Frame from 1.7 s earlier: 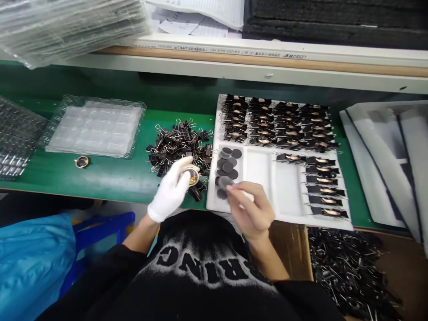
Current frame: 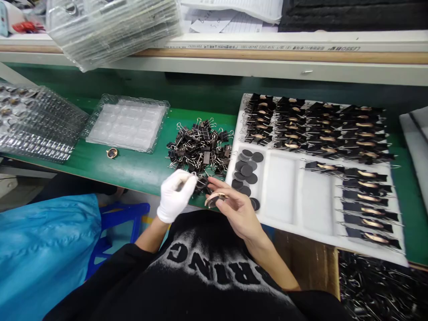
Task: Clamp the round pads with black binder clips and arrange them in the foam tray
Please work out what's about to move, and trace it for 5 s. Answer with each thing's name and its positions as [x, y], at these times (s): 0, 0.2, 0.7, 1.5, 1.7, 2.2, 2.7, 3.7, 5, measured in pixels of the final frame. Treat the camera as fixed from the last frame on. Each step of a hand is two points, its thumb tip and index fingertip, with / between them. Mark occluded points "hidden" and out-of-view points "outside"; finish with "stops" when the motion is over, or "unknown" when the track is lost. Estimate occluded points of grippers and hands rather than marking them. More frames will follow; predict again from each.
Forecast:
rose-gold watch case: [215, 198] [226, 196] [237, 207] [247, 185] [246, 184] [255, 187] [239, 193] [233, 192] [240, 188]
dark round pad: [216, 201] [226, 198] [237, 209] [247, 187] [247, 186] [257, 186] [240, 195] [232, 194] hidden
black binder clip: [202, 185] [220, 186] [230, 198] [235, 190] [235, 190] [252, 196] [233, 200] [228, 197] hidden
black binder clip: hidden hidden hidden hidden hidden [214, 184] [232, 180] hidden [234, 181]
left hand: [192, 177]/[192, 184] [212, 183]/[204, 193] [222, 204]/[204, 201] [228, 193]/[212, 203] [226, 193]/[214, 204] [215, 197]/[211, 193] [225, 182]/[227, 182] [208, 145]/[217, 168] [238, 150]/[231, 164]
right hand: [216, 202]/[211, 198] [224, 198]/[219, 194] [233, 213]/[227, 209] [247, 186]/[243, 184] [246, 185]/[242, 183] [260, 181]/[251, 184] [235, 195]/[231, 191] [228, 194]/[226, 188] [228, 191]/[236, 195]

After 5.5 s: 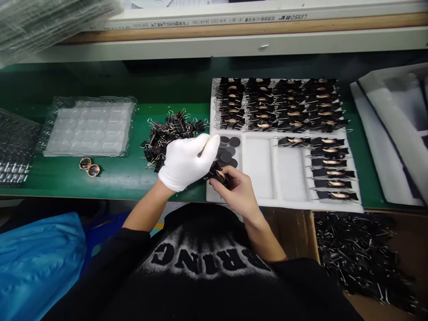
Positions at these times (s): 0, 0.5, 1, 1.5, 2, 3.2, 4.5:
rose-gold watch case: [221, 176] [237, 177] [247, 176] [239, 178] [249, 185] [299, 149] [293, 153]
black binder clip: hidden [247, 180] [256, 180] [248, 181] [261, 185] hidden hidden
black binder clip: [214, 169] [226, 176] [235, 174] [227, 174] [236, 184] [286, 148] [282, 153]
left hand: [213, 138]/[211, 153] [220, 167]/[224, 164] [232, 168]/[231, 163] [236, 175]/[232, 173] [239, 189]/[242, 172] [222, 182]/[227, 171] [107, 168]/[87, 163]
right hand: [211, 179]/[216, 182] [235, 194]/[258, 152] [258, 173]/[251, 171] [247, 178]/[242, 173] [259, 187]/[252, 182] [302, 150]/[299, 148] [235, 192]/[233, 185]

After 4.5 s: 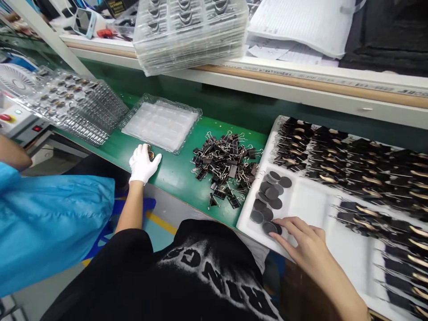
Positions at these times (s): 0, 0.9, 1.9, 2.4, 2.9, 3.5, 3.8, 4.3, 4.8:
rose-gold watch case: hidden [171, 174] [267, 209] [263, 211] [275, 220] [273, 212] [272, 214] [282, 216] [312, 214]
rose-gold watch case: [150, 154] [183, 160] stops
dark round pad: [275, 229] [282, 217] [265, 209] [262, 213] [271, 223] [268, 213] [267, 215] [278, 217] [305, 214]
black binder clip: hidden hidden hidden hidden [235, 166] [260, 196] [261, 198] [262, 213] [315, 208]
left hand: [159, 156]/[148, 146] [177, 178]/[173, 170] [260, 215]/[271, 198] [256, 208]/[257, 209] [236, 159]/[217, 169] [252, 202]/[229, 199] [252, 203]/[233, 203] [247, 213]/[230, 208] [246, 177]/[225, 184]
right hand: [272, 232]/[272, 224] [284, 222]/[284, 212] [269, 219]/[267, 214] [259, 217]/[259, 210] [271, 222]/[269, 214] [270, 214]/[267, 204] [267, 217]/[266, 208] [275, 219]/[270, 211] [305, 216]/[297, 197]

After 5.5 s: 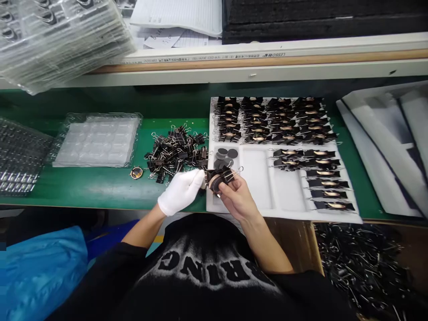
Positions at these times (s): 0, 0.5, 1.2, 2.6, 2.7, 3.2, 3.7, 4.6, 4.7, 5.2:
rose-gold watch case: [217, 183] [218, 180] [228, 177] [240, 191] [250, 191] [296, 170] [292, 172] [291, 176] stops
rose-gold watch case: [136, 173] [136, 173] [136, 173] [136, 173] [136, 173] [136, 173] [136, 173] [135, 174] [138, 173] [154, 170]
dark round pad: [218, 185] [219, 182] [228, 179] hidden hidden hidden hidden hidden hidden hidden
dark round pad: hidden hidden hidden hidden hidden hidden hidden [231, 192] [233, 191] [205, 187]
black binder clip: [227, 175] [228, 173] [236, 172] [252, 195] [265, 194] [312, 172] [308, 174] [302, 175] stops
black binder clip: [210, 176] [208, 180] [217, 180] [230, 190] [238, 193] [283, 169] [280, 172] stops
left hand: [201, 174]/[198, 190] [211, 188]/[197, 191] [205, 184]/[196, 194] [230, 195]/[234, 179] [228, 196]/[233, 176] [228, 194]/[233, 184] [223, 196]/[230, 185] [142, 177]/[133, 167] [142, 175]/[133, 165] [162, 174]/[145, 154]
right hand: [218, 182]/[217, 174] [219, 180]/[217, 172] [224, 177]/[229, 170] [240, 201]/[238, 193] [256, 197]/[252, 190] [296, 171]/[294, 168] [293, 175]/[294, 169] [232, 194]/[234, 192] [234, 194]/[236, 192] [204, 185]/[204, 182]

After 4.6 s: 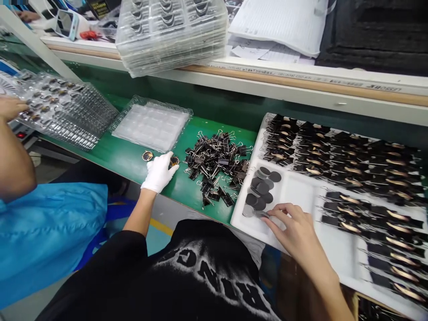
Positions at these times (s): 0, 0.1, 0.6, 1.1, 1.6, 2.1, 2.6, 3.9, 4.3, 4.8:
rose-gold watch case: [173, 161] [175, 162] [198, 166] [247, 201] [249, 199] [254, 207] [252, 207] [251, 222] [252, 219] [273, 199]
dark round pad: [263, 214] [267, 214] [243, 199] [251, 201] [250, 201] [255, 210] [254, 209] [254, 225] [255, 221] [275, 201]
black binder clip: hidden hidden hidden hidden hidden hidden [247, 194] [248, 206] [249, 203] [248, 195]
left hand: [176, 166]/[172, 154] [177, 165]/[172, 153] [202, 171]/[195, 148] [250, 209]/[256, 188] [246, 202]/[245, 202] [224, 161]/[215, 164] [248, 197]/[226, 200] [244, 216]/[227, 208] [245, 210]/[233, 213] [241, 203]/[225, 206]
right hand: [265, 217]/[266, 215] [269, 218]/[271, 217] [245, 198]/[242, 194] [253, 199]/[260, 202] [250, 203]/[250, 197] [256, 207]/[255, 203] [252, 209]/[253, 201] [254, 227]/[247, 220] [254, 221]/[250, 215] [278, 200]/[272, 194]

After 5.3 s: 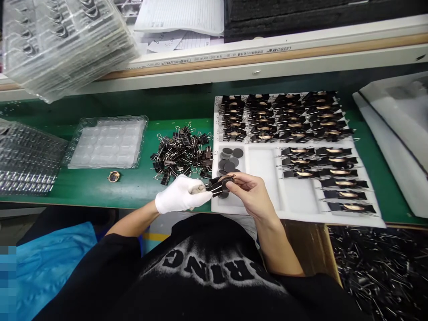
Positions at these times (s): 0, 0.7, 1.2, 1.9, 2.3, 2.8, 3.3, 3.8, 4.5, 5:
rose-gold watch case: [227, 180] [233, 180] [228, 181] [215, 184] [217, 186] [220, 191] [224, 188] [229, 183] [230, 191] [230, 192]
dark round pad: [227, 183] [234, 179] [230, 180] [216, 184] [218, 188] [221, 192] [224, 189] [229, 184] hidden hidden
black binder clip: [217, 185] [233, 189] [224, 191] [209, 192] [211, 195] [216, 202] [218, 199] [226, 194] [238, 196] [238, 196]
black binder clip: hidden hidden [190, 162] [189, 161] [209, 175] [210, 180] [213, 179] [209, 177] [222, 189] [221, 189]
left hand: [209, 194]/[195, 201] [189, 169]/[178, 171] [182, 164]/[174, 173] [175, 161]/[174, 169] [203, 183]/[200, 175] [203, 179]/[188, 192] [208, 187]/[200, 186] [200, 177]/[195, 184] [218, 190]/[203, 190] [215, 188]/[203, 189]
right hand: [224, 182]/[223, 177] [241, 174]/[234, 179] [226, 181]/[223, 181] [212, 186]/[207, 180] [211, 191]/[207, 185] [218, 196]/[210, 187] [221, 190]/[215, 190] [223, 185]/[217, 184] [222, 196]/[224, 201] [220, 199]/[230, 203]

